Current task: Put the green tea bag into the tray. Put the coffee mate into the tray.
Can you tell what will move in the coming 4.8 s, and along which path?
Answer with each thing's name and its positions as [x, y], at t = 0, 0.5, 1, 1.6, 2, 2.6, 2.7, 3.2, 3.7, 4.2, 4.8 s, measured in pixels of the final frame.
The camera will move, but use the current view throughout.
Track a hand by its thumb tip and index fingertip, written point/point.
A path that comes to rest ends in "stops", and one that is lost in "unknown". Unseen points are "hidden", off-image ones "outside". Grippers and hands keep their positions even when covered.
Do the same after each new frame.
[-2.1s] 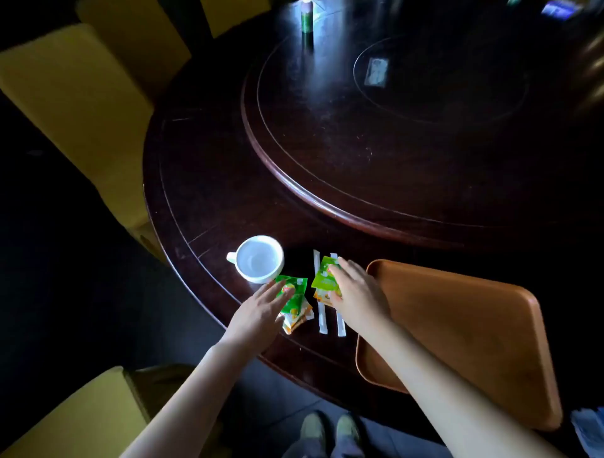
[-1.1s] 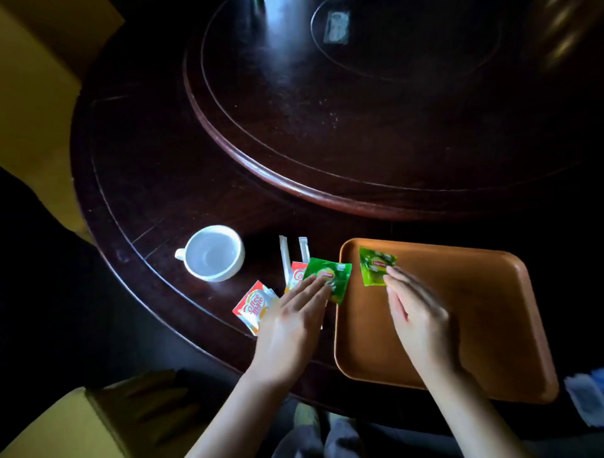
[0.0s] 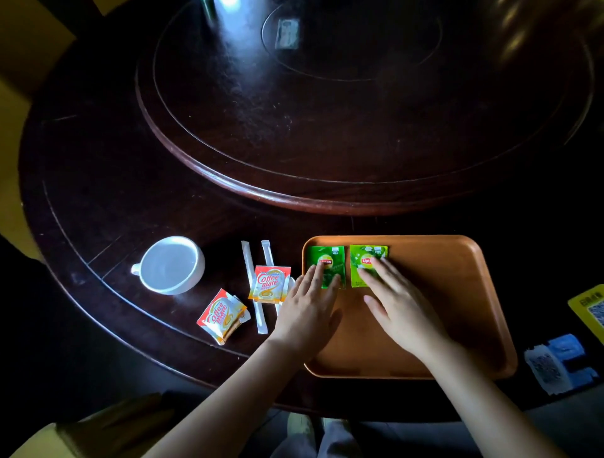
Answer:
Coffee mate packet: [221, 314] [221, 314] [221, 314] [223, 312] [242, 307] [332, 308] stops
Coffee mate packet: [270, 283] [270, 283] [270, 283] [270, 291] [288, 294] [376, 307] stops
left hand: [340, 306]/[337, 267] [341, 294]/[335, 258] [228, 334]/[226, 303] [229, 334]/[229, 317] [236, 322]/[240, 308] [337, 336]/[340, 316] [337, 347]/[335, 311] [350, 364]/[343, 315] [352, 352]/[345, 304] [238, 341]/[232, 310] [220, 344]/[233, 325]
right hand: [364, 295]/[360, 266] [362, 285]/[358, 257] [286, 312]/[279, 282] [277, 310]/[271, 303] [302, 303]/[295, 290] [389, 325]/[381, 310] [383, 335]/[379, 312] [368, 345]/[365, 316] [371, 343]/[366, 316] [299, 323]/[292, 296] [289, 317]/[278, 312]

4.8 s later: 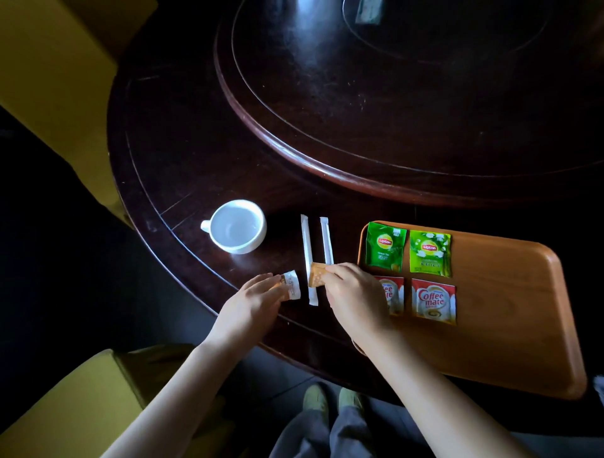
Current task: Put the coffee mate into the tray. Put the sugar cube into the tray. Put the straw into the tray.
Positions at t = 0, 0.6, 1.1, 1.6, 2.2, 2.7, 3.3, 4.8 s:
brown sugar cube packet: [284, 287] [287, 285] [396, 335] [389, 333] stops
brown sugar cube packet: [324, 275] [355, 296] [435, 342] [436, 346] [435, 348] [440, 352] stops
paper-wrapped straw: [309, 260] [309, 260] [309, 260] [309, 260] [309, 260] [309, 260] [305, 259] [290, 272]
paper-wrapped straw: [328, 261] [328, 261] [328, 261] [328, 261] [328, 261] [328, 261] [329, 261] [467, 286]
left hand: [273, 307]/[288, 291] [284, 295]/[286, 293] [399, 343]/[398, 340] [415, 404]/[405, 346] [402, 399]/[398, 351] [308, 279]/[299, 266] [308, 270]/[295, 268] [286, 288]/[287, 290]
right hand: [341, 294]/[332, 287] [369, 306]/[363, 299] [448, 356]/[436, 347] [425, 374]/[423, 345] [432, 377]/[423, 348] [372, 297]/[376, 282] [331, 270]/[342, 265] [465, 310]/[465, 311]

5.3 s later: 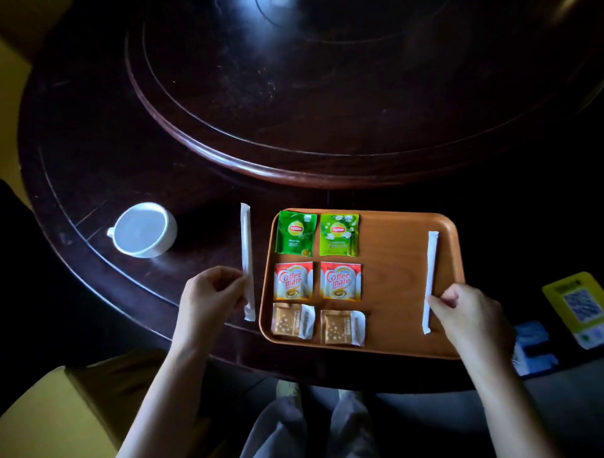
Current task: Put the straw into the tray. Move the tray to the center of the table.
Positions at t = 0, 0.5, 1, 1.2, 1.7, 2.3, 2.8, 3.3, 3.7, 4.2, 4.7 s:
dark green tea bag: [295, 233] [295, 233] [295, 233] [295, 233] [295, 233] [295, 233] [295, 233] [295, 233] [294, 233] [280, 210] [268, 94]
light green tea bag: [339, 234] [339, 234] [339, 234] [339, 234] [339, 234] [339, 234] [339, 234] [339, 234] [337, 234] [329, 208] [315, 94]
Coffee mate packet: [293, 280] [293, 280] [293, 280] [293, 280] [293, 280] [293, 280] [293, 280] [293, 280] [291, 281] [278, 262] [265, 144]
Coffee mate packet: [341, 280] [341, 280] [341, 280] [341, 280] [341, 280] [341, 280] [341, 280] [341, 280] [339, 282] [333, 260] [316, 141]
brown sugar cube packet: [293, 320] [293, 320] [293, 320] [293, 320] [293, 320] [293, 320] [293, 320] [293, 320] [291, 321] [280, 306] [265, 180]
brown sugar cube packet: [343, 328] [343, 328] [343, 328] [343, 328] [343, 328] [343, 328] [343, 328] [343, 328] [339, 327] [336, 311] [317, 185]
paper-wrapped straw: [247, 262] [383, 278] [400, 279] [397, 279] [391, 278] [386, 280] [385, 282] [385, 282] [385, 283] [385, 259] [365, 141]
paper-wrapped straw: [429, 282] [434, 284] [435, 285] [434, 285] [427, 283] [423, 283] [423, 285] [423, 285] [422, 286] [429, 259] [406, 141]
brown wooden tray: [364, 281] [364, 281] [364, 281] [364, 281] [364, 281] [364, 281] [364, 281] [362, 282] [361, 282] [360, 259] [338, 140]
left hand: [245, 279]/[248, 281] [374, 293]/[380, 297] [387, 280]/[385, 276] [386, 301]/[404, 256] [393, 316]/[396, 263] [390, 318]/[391, 263] [395, 316]/[397, 261] [275, 275]/[261, 264] [260, 285]/[267, 272] [243, 275]/[255, 256] [232, 150]/[241, 132]
right hand: [430, 293]/[444, 311] [428, 304]/[435, 278] [433, 306]/[439, 277] [434, 311]/[437, 278] [432, 308]/[431, 273] [423, 311]/[427, 274] [428, 309]/[428, 273] [448, 298]/[467, 267] [461, 298]/[458, 280] [472, 272]/[463, 248] [442, 155]/[434, 137]

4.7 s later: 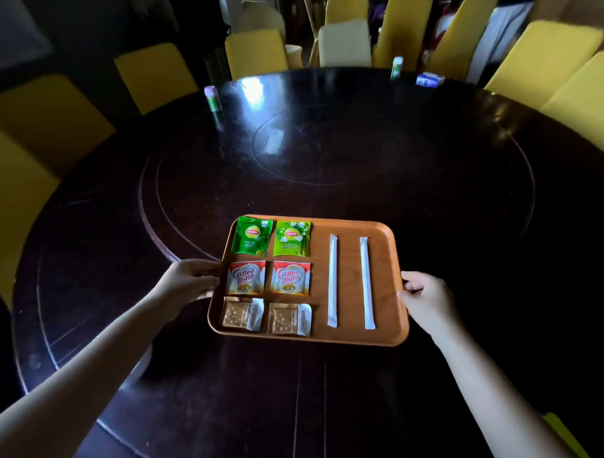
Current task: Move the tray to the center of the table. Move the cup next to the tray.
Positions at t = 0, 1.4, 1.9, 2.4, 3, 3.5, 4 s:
dark green tea bag: [252, 236] [270, 219] stops
light green tea bag: [292, 238] [300, 219] stops
Coffee mate packet: [246, 278] [266, 247] stops
Coffee mate packet: [291, 279] [300, 247] stops
brown sugar cube packet: [243, 314] [264, 271] stops
brown sugar cube packet: [290, 319] [301, 274] stops
paper-wrapped straw: [332, 280] [333, 246] stops
paper-wrapped straw: [367, 282] [359, 247] stops
brown wooden tray: [310, 279] [315, 246] stops
white cup: [138, 366] [138, 366] [138, 366] [138, 366] [118, 363] [158, 280] [216, 229]
left hand: [215, 285]/[226, 268] [244, 250]/[245, 242] [188, 306]/[192, 301] [108, 366]/[93, 338] [91, 387]/[97, 384] [129, 297]/[137, 296] [191, 232]/[198, 234]
right hand: [400, 294]/[392, 277] [387, 253]/[388, 242] [335, 309]/[332, 296] [275, 368]/[286, 341] [275, 366]/[286, 336] stops

